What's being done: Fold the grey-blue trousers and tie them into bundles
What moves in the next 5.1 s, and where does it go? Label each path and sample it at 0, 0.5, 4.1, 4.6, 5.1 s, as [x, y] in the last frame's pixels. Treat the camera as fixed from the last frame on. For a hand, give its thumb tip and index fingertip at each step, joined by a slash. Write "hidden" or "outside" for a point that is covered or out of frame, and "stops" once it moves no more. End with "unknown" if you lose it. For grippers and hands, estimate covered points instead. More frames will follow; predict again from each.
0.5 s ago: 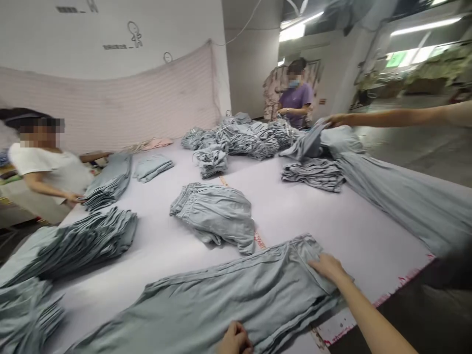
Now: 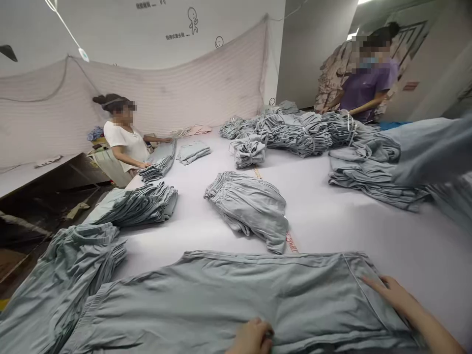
grey-blue trousers: [221, 303] [236, 291] outside stops
grey-blue trousers: [249, 204] [249, 204] [234, 189] [259, 223] [204, 318]
left hand: [269, 346]/[276, 334] [249, 266]/[253, 264] unknown

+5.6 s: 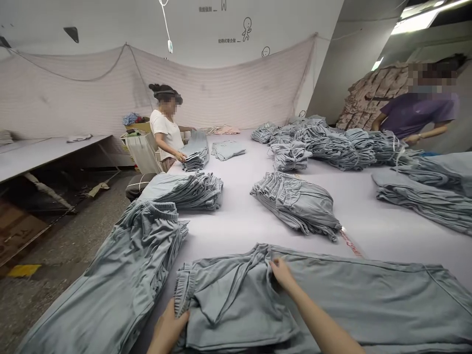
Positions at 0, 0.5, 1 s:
right hand: [269, 259]/[269, 260] [274, 294]/[267, 286] [240, 310]/[224, 287]

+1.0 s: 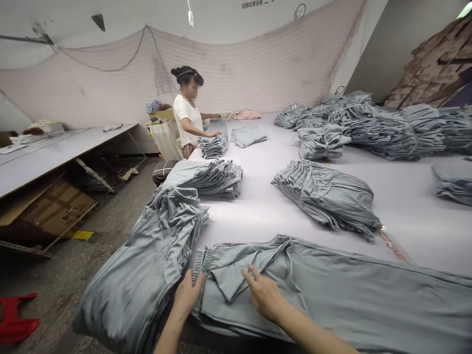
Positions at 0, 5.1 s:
grey-blue trousers: [245, 285] [389, 286]
left hand: [200, 275]/[197, 273] [298, 241]/[297, 237]
right hand: [259, 293]/[243, 270] outside

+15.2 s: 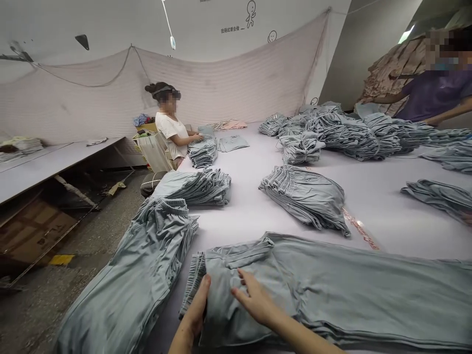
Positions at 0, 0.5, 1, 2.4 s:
grey-blue trousers: [237, 293] [239, 284] [270, 281] [260, 286]
right hand: [235, 288]/[236, 269] [264, 266]/[257, 266] [354, 264]/[347, 259] [271, 233]/[269, 225]

